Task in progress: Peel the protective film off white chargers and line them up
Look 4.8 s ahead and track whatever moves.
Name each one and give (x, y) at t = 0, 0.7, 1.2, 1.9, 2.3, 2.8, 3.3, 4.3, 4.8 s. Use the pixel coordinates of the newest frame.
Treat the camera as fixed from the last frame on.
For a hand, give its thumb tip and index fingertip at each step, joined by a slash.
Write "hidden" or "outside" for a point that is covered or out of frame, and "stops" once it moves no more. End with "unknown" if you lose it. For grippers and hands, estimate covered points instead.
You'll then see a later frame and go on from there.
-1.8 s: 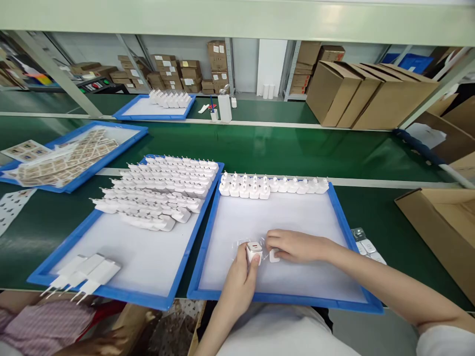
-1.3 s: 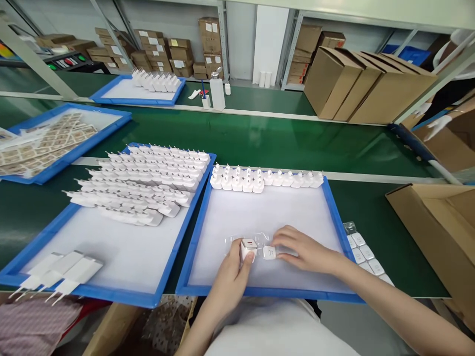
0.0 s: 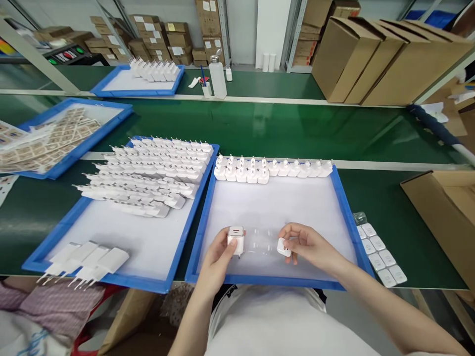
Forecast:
white USB charger: (236, 240) (243, 252) (259, 259) (259, 269) (259, 268) (259, 268) (261, 273) (259, 265) (259, 266)
white charger faceplate: (284, 247) (278, 252) (287, 245) (261, 267) (259, 266) (259, 267) (262, 273) (259, 264) (259, 265)
left hand: (236, 236)/(242, 231) (245, 261)/(247, 244) (272, 279)/(262, 246) (273, 271)/(272, 258) (274, 269)/(272, 257) (282, 277)/(273, 256) (265, 289)/(277, 260) (251, 259)/(269, 253) (255, 261)/(268, 255)
right hand: (277, 243)/(276, 243) (276, 253)/(272, 248) (290, 258)/(288, 245) (276, 277)/(262, 269) (274, 276)/(259, 266) (273, 279)/(258, 265) (277, 283)/(273, 261) (273, 273)/(263, 267) (270, 272)/(262, 261)

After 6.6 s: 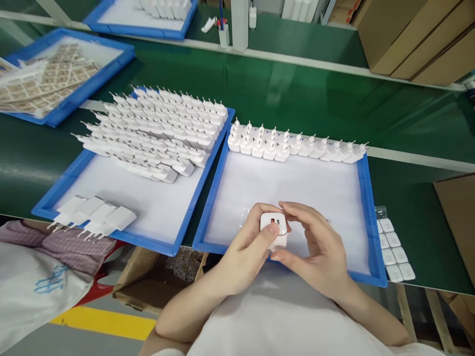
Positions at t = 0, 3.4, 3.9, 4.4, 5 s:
white USB charger: (273, 230) (294, 153) stops
clear sheet of white faceplates: hidden (395, 232) (407, 229) (414, 213) (297, 237)
right hand: (272, 246)/(282, 213) (371, 225)/(382, 211) (386, 221)/(388, 222) (393, 218)/(384, 222) (304, 250)/(297, 243)

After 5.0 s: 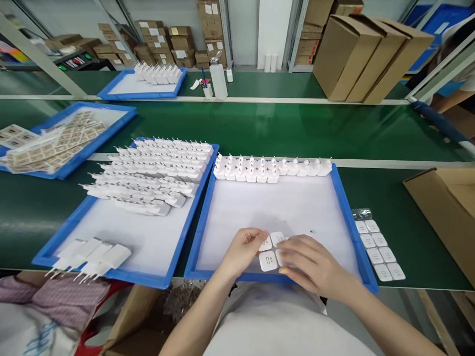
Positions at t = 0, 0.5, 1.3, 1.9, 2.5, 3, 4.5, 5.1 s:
clear sheet of white faceplates: (273, 251) (264, 253) (304, 243) (284, 237) (273, 238) stops
white USB charger: hidden hidden (123, 264) (123, 264) (99, 275) (205, 250) (259, 259) (259, 259)
white charger faceplate: (268, 261) (260, 262) (313, 256) (341, 282) (275, 266) (276, 251) (265, 261) (265, 263)
white charger faceplate: hidden hidden hidden (271, 235) (256, 234) stops
left hand: (275, 229)/(267, 250) (270, 231)/(270, 224) (301, 218)/(299, 220) (271, 232)/(273, 236) (134, 268)/(133, 254) (238, 261)/(222, 232) (277, 268)/(276, 249) (267, 283)/(277, 252)
right hand: (284, 264)/(278, 258) (269, 264)/(260, 256) (325, 259)/(322, 270) (334, 272)/(334, 283) (274, 259)/(274, 259) (278, 259)/(273, 250) (279, 269)/(265, 267) (276, 278)/(274, 255)

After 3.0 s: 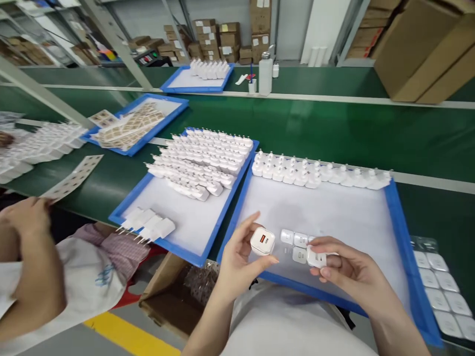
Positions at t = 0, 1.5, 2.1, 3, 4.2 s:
white USB charger: (262, 241) (315, 266) (322, 267) (312, 267) (308, 257)
white charger faceplate: (317, 258) (313, 267) (315, 269) (308, 268) (306, 250)
left hand: (278, 258)/(262, 226) (320, 277)/(326, 258) (317, 290)/(328, 261) (295, 249)/(307, 261) (303, 249)/(310, 246)
right hand: (320, 267)/(313, 256) (327, 279)/(315, 274) (324, 288)/(331, 265) (319, 284)/(317, 260) (316, 268)/(313, 266)

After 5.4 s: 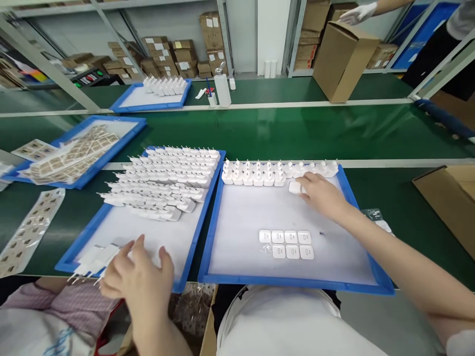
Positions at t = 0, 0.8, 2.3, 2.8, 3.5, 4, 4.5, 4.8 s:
white USB charger: (119, 260) (140, 259) (275, 260) (271, 258) (268, 256) (279, 258) (275, 259) (274, 263)
white charger faceplate: (265, 236) (264, 237) (270, 232) (281, 232) (278, 243) (288, 243) (282, 252) (274, 257)
left hand: (170, 246)/(153, 237) (154, 258)/(137, 255) (275, 270)/(275, 267) (270, 264)/(273, 258) (281, 268)/(273, 246) (287, 267)/(282, 239) (285, 270)/(288, 248) (287, 273)/(290, 252)
right hand: (304, 193)/(296, 187) (267, 244)/(266, 240) (265, 232)/(269, 236) (282, 215)/(284, 229) (287, 251)/(275, 250) (292, 259)/(289, 256) (302, 267)/(293, 268) (299, 281)/(285, 278)

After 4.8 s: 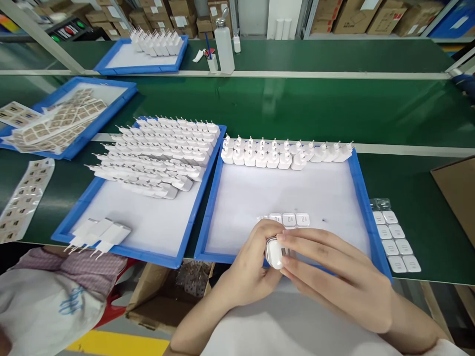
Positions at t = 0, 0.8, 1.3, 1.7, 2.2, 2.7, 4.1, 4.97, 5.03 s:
white USB charger: (273, 253) (277, 252) (275, 255) (275, 257) (270, 251) (268, 246) (261, 245) (267, 226) (269, 224)
white charger faceplate: (276, 253) (280, 252) (277, 254) (276, 257) (271, 250) (269, 245) (261, 243) (265, 217) (269, 221)
left hand: (285, 260)/(290, 240) (286, 257)/(290, 238) (285, 260)/(290, 240) (285, 280)/(292, 242) (264, 248)/(284, 241) (269, 242)/(277, 240) (264, 242)/(273, 236) (247, 213)/(264, 198) (249, 217)/(257, 197)
right hand: (299, 272)/(284, 268) (299, 266)/(281, 274) (297, 272)/(283, 268) (289, 269)/(284, 246) (281, 259)/(275, 241) (283, 253)/(279, 256) (275, 250)/(271, 228) (266, 240)/(269, 222) (272, 235)/(276, 218)

